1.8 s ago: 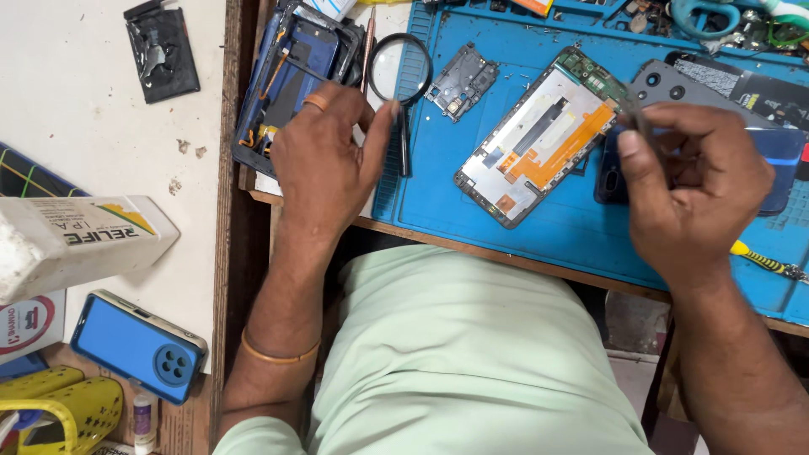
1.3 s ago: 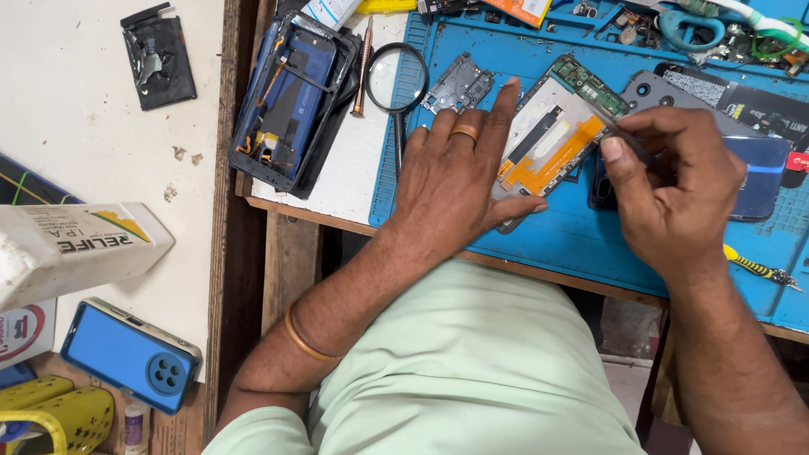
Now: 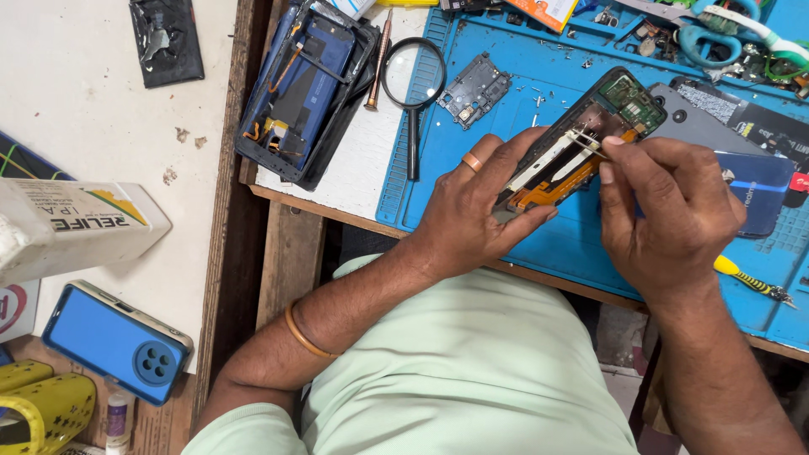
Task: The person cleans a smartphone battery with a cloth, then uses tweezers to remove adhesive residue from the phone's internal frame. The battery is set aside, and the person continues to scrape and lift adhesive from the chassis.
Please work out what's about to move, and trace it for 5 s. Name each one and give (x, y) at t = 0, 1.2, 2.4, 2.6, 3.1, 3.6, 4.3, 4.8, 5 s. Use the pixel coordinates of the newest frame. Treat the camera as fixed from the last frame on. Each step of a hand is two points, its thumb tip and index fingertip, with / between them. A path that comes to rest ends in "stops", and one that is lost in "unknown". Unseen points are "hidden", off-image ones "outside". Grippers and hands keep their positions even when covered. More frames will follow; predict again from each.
opened phone chassis with orange flex cable: (575, 147) (572, 145) (578, 154) (574, 146) (557, 130) (546, 164) (532, 138) (569, 153) (560, 159)
metal tweezers: (607, 150) (614, 150) (598, 159) (606, 156) (673, 145) (625, 212) (656, 210) (639, 201) (628, 215)
left hand: (555, 214)/(542, 127) (552, 212)/(540, 125) (554, 217)/(543, 133) (554, 213)/(541, 127) (524, 161)/(519, 108) (517, 175)/(520, 124) (499, 159)/(493, 119) (521, 190)/(522, 136) (528, 197)/(522, 138)
right hand: (603, 156)/(614, 146) (621, 158)/(624, 140) (609, 160)/(605, 152) (626, 163)/(619, 152) (679, 155)/(653, 151) (638, 180)/(631, 151) (676, 179)/(659, 194) (585, 190)/(609, 143) (577, 198)/(597, 158)

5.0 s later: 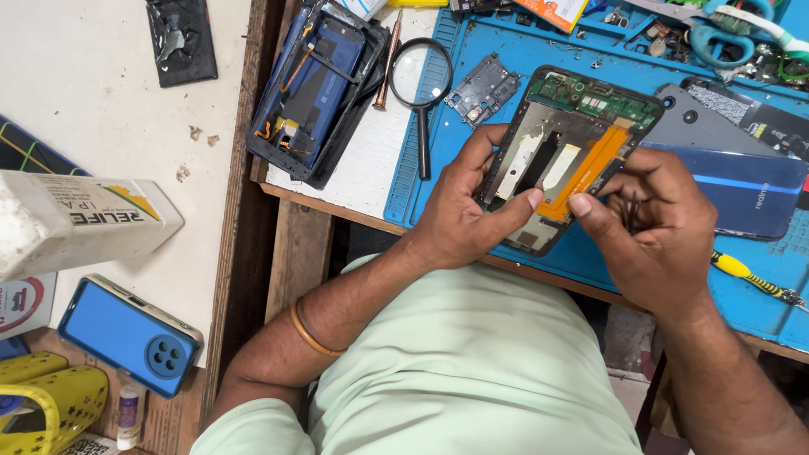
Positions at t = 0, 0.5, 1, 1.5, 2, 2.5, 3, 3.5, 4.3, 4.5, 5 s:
opened phone chassis with orange flex cable: (568, 159) (564, 167) (558, 164) (566, 162) (560, 170) (565, 165) (556, 173) (574, 152) (578, 162) stops
metal tweezers: (636, 215) (628, 226) (623, 231) (634, 221) (621, 232) (631, 226) (616, 240) (630, 224) (653, 197) (654, 197) (672, 216)
left hand: (535, 197)/(529, 138) (535, 201)/(524, 170) (534, 198)/(523, 162) (537, 195)/(535, 169) (534, 200)/(533, 169) (539, 203)/(539, 168) (536, 207)/(537, 167) (540, 209)/(550, 151) (545, 221)/(563, 149) (539, 222)/(563, 146) (531, 219)/(555, 151)
right hand: (584, 198)/(605, 158) (573, 208)/(601, 174) (567, 206)/(593, 170) (578, 203)/(602, 168) (568, 213)/(593, 179) (575, 206)/(601, 173) (562, 222)/(591, 192) (606, 182)/(633, 163) (581, 183)/(595, 188) (578, 181)/(600, 185) (626, 172)/(638, 169)

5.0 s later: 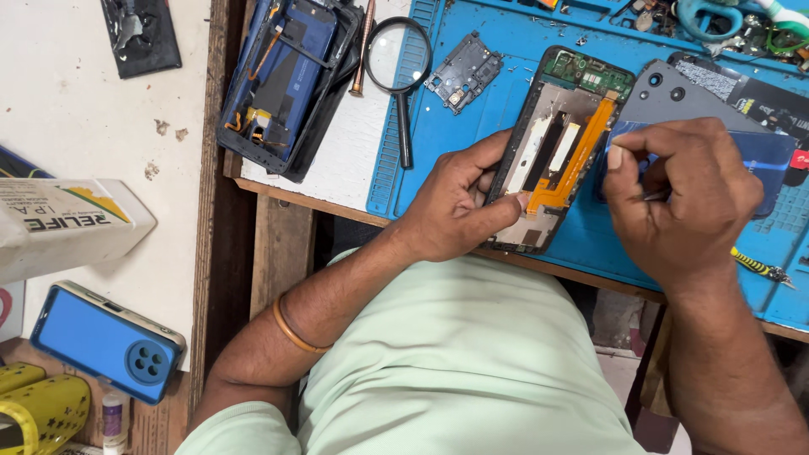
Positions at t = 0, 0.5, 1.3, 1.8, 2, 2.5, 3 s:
opened phone chassis with orange flex cable: (559, 148) (556, 143) (558, 144) (571, 150) (571, 149) (574, 158) (549, 114)
metal tweezers: (657, 195) (633, 184) (632, 177) (644, 179) (644, 179) hidden hidden
left hand: (516, 203)/(539, 132) (517, 198)/(535, 127) (525, 202)/(535, 121) (531, 211)/(551, 139) (530, 211)/(554, 138) (530, 214)/(552, 150) (521, 181)/(527, 138)
right hand: (611, 151)/(622, 148) (559, 172)/(554, 159) (561, 170)/(568, 166) (560, 171)/(583, 173) (556, 172)/(588, 174) (642, 136)/(656, 144) (655, 154)/(641, 156)

